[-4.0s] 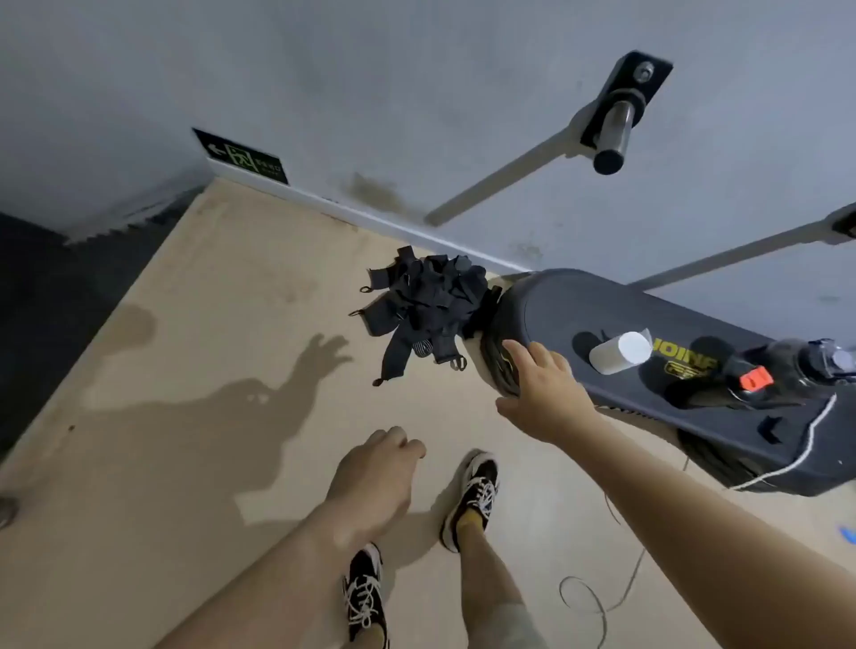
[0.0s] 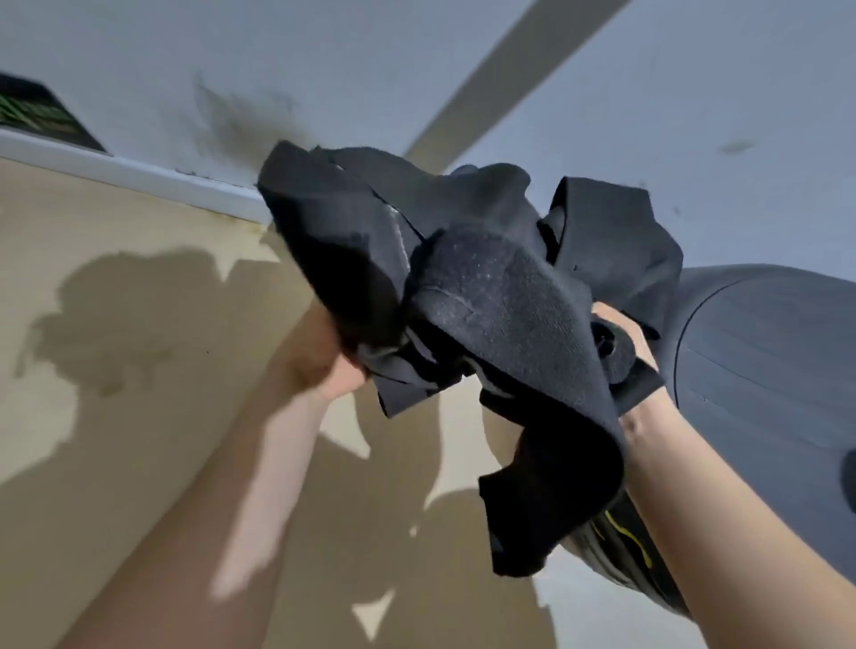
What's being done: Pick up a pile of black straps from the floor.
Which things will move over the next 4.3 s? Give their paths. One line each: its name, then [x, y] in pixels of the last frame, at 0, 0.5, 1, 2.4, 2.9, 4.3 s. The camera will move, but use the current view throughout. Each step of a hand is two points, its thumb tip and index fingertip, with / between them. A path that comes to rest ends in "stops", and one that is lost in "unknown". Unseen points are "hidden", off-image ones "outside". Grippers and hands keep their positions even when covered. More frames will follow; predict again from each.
pile of black straps: hidden hidden outside [526, 306] [518, 357] hidden

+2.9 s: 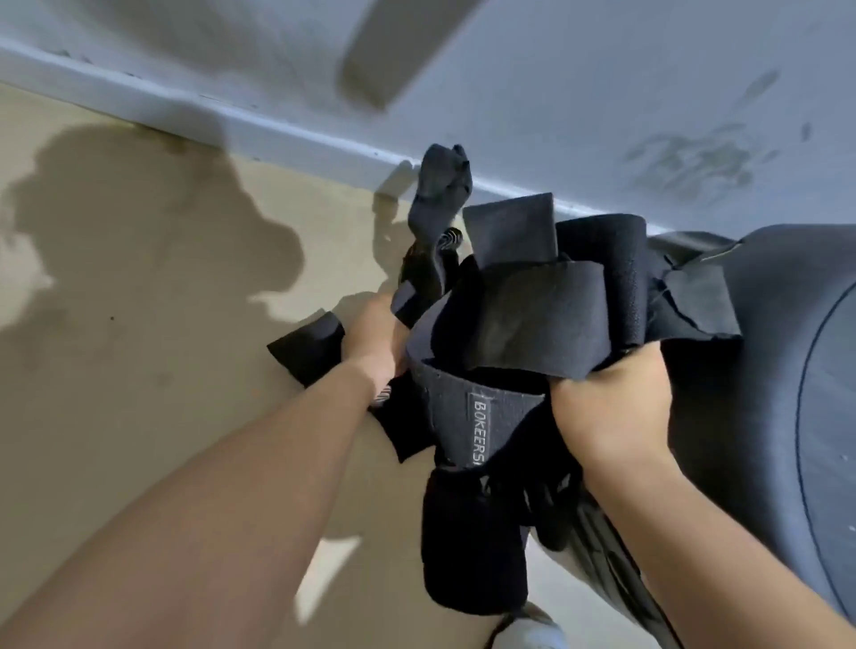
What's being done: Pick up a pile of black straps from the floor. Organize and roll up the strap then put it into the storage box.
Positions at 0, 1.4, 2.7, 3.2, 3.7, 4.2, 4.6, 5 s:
pile of black straps: [528, 341] hidden hidden hidden hidden outside outside hidden

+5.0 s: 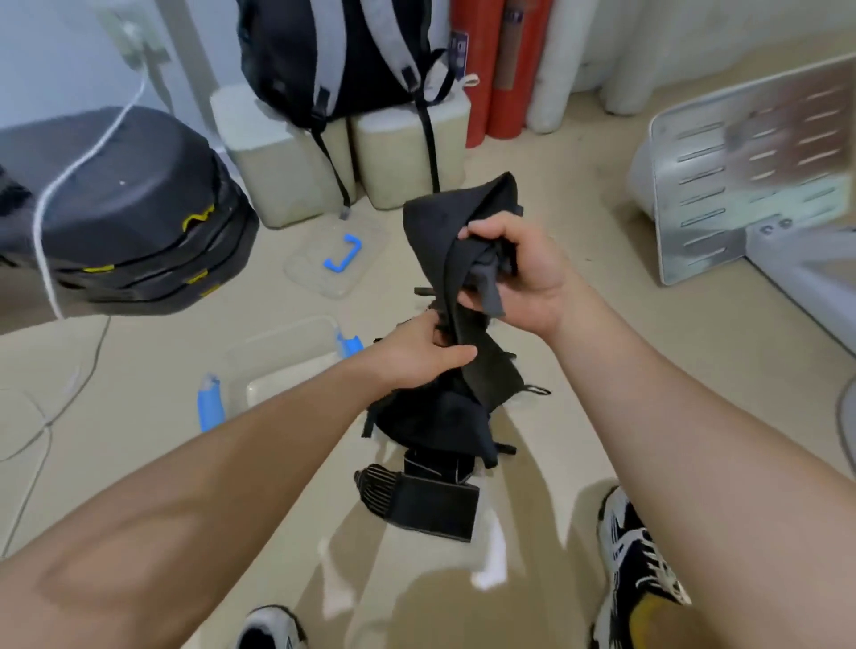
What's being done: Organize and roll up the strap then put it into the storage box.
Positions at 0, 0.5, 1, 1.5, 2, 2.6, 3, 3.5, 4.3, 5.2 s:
pile of black straps: [448, 401] [445, 412] [430, 372] [436, 372] [434, 382] [429, 388] [431, 388] [427, 394] [476, 402] [510, 421]
black wrist strap with yellow logo: hidden hidden hidden hidden hidden [424, 437] [462, 423] [382, 441] [417, 409] [329, 244]
left hand: [475, 346]/[464, 325] [434, 300]/[429, 299] [411, 451]/[394, 430] [471, 446]/[468, 441] [403, 456]/[401, 457] [353, 447]/[361, 438] [459, 439]/[460, 429] [359, 438]/[353, 395] [389, 417]/[413, 412] [284, 211]/[357, 152]
right hand: [462, 236]/[460, 239] [552, 190]/[633, 158] [463, 435]/[493, 411] [442, 411]/[451, 429] [485, 376]/[477, 381] [483, 465]/[506, 451] [491, 422]/[498, 411] [495, 351]/[487, 351] [480, 381]/[453, 366] [394, 226]/[381, 169]

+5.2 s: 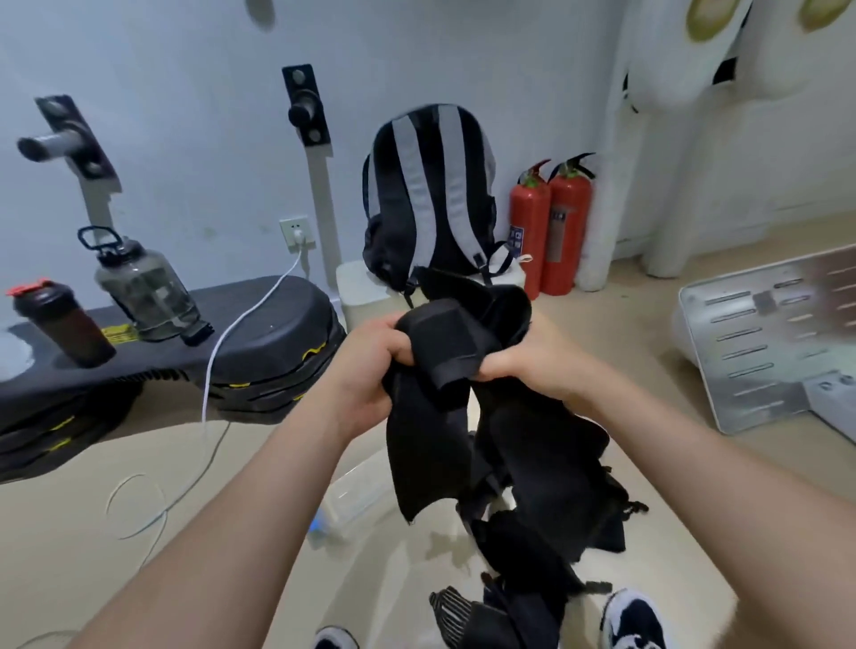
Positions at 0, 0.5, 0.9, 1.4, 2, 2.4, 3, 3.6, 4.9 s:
black wrist strap with yellow logo: [431, 388] [436, 379] [436, 375] [425, 367] [441, 411] [424, 446] [429, 398] [473, 401] [561, 365]
black wrist strap with yellow logo: [515, 395] [536, 395] [526, 381] [500, 394] [513, 386] [529, 382] [511, 419] [499, 314] [604, 253]
left hand: [411, 370]/[450, 337] [437, 337]/[447, 348] [437, 330]/[458, 332] [423, 322]/[451, 306] [448, 323]/[459, 333] [452, 354]/[428, 375] [410, 321]/[433, 333] [433, 363]/[459, 338] [464, 389]/[459, 391]
right hand: [469, 381]/[464, 350] [501, 345]/[508, 328] [540, 334]/[553, 325] [503, 352]/[513, 346] [507, 337]/[511, 321] [521, 342]/[530, 339] [468, 313]/[452, 350] [453, 327]/[469, 327] [555, 268]/[549, 270]

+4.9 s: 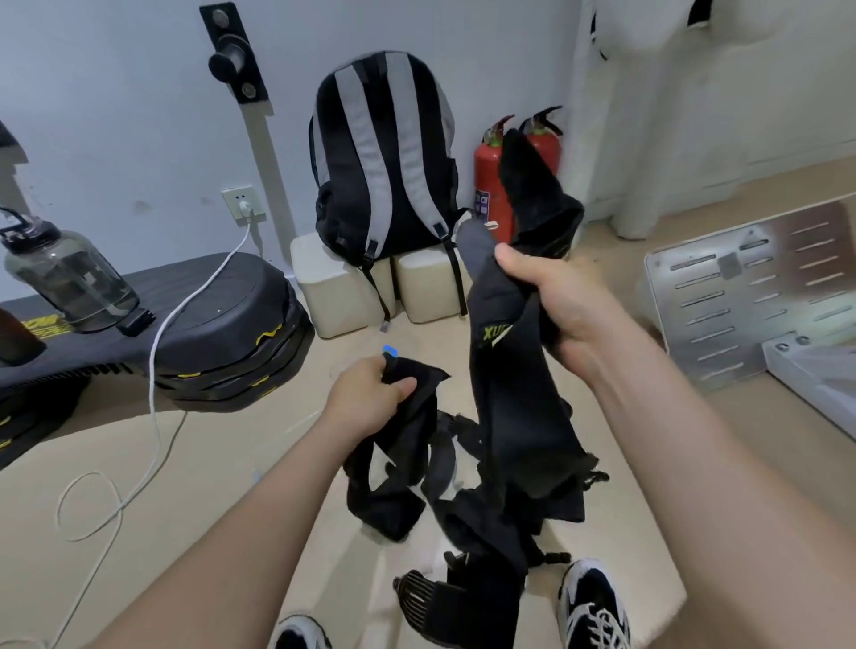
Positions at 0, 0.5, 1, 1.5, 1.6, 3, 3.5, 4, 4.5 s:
black wrist strap with yellow logo: [502, 361] [414, 368] [219, 366] [331, 387] [325, 400] [371, 392] [361, 417] [377, 420] [382, 427]
black wrist strap with yellow logo: [546, 234] [464, 386] [446, 319] [394, 332] [383, 353] [433, 331] [442, 307] [441, 306] [442, 300]
left hand: [407, 384]/[404, 384] [406, 289]/[415, 285] [232, 238]/[234, 250] [341, 293]/[359, 302] [335, 295]/[347, 311] [372, 291]/[392, 297] [381, 311]/[394, 320] [381, 295]/[392, 298] [388, 299]/[396, 307]
right hand: [492, 254]/[488, 254] [431, 274]/[428, 271] [441, 259]/[435, 250] [388, 268]/[370, 260] [374, 270]/[355, 269] [431, 218]/[386, 252] [455, 226]/[414, 242] [454, 223]/[410, 239] [464, 220]/[413, 235]

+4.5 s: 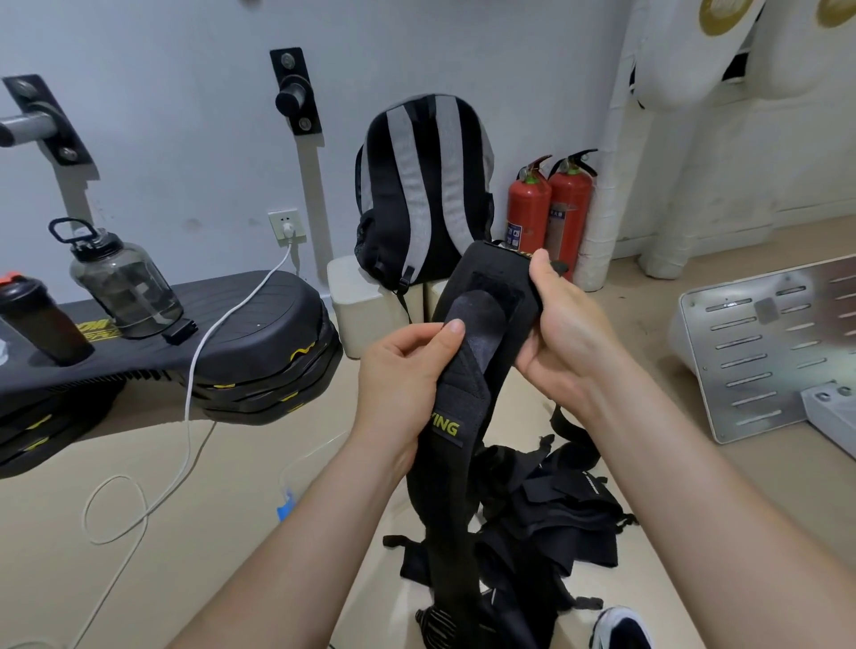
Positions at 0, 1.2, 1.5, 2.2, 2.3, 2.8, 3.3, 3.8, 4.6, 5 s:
black wrist strap with yellow logo: [448, 448] [495, 420] [500, 421] [464, 385] [466, 383] [465, 402] [459, 407] [461, 406] [465, 424] [477, 430]
black wrist strap with yellow logo: [508, 328] [511, 279] [511, 273] [478, 459] [477, 458] [475, 436] [473, 448] [466, 448] [476, 453] [489, 409]
left hand: [459, 324]/[466, 333] [466, 354]/[475, 377] [486, 359]/[487, 350] [459, 339]/[459, 330] [452, 340]/[460, 336] [442, 344]/[446, 348] [433, 347]/[441, 347] [448, 356]/[455, 341] [406, 348]/[406, 346] [468, 398]/[480, 413]
right hand: [535, 254]/[484, 266] [478, 306]/[508, 239] [481, 304]/[519, 232] [466, 313]/[473, 324] [472, 308]/[473, 325] [464, 327]/[446, 348] [453, 345]/[435, 358] [459, 338]/[473, 328] [455, 420]/[434, 401] [489, 369]/[478, 362]

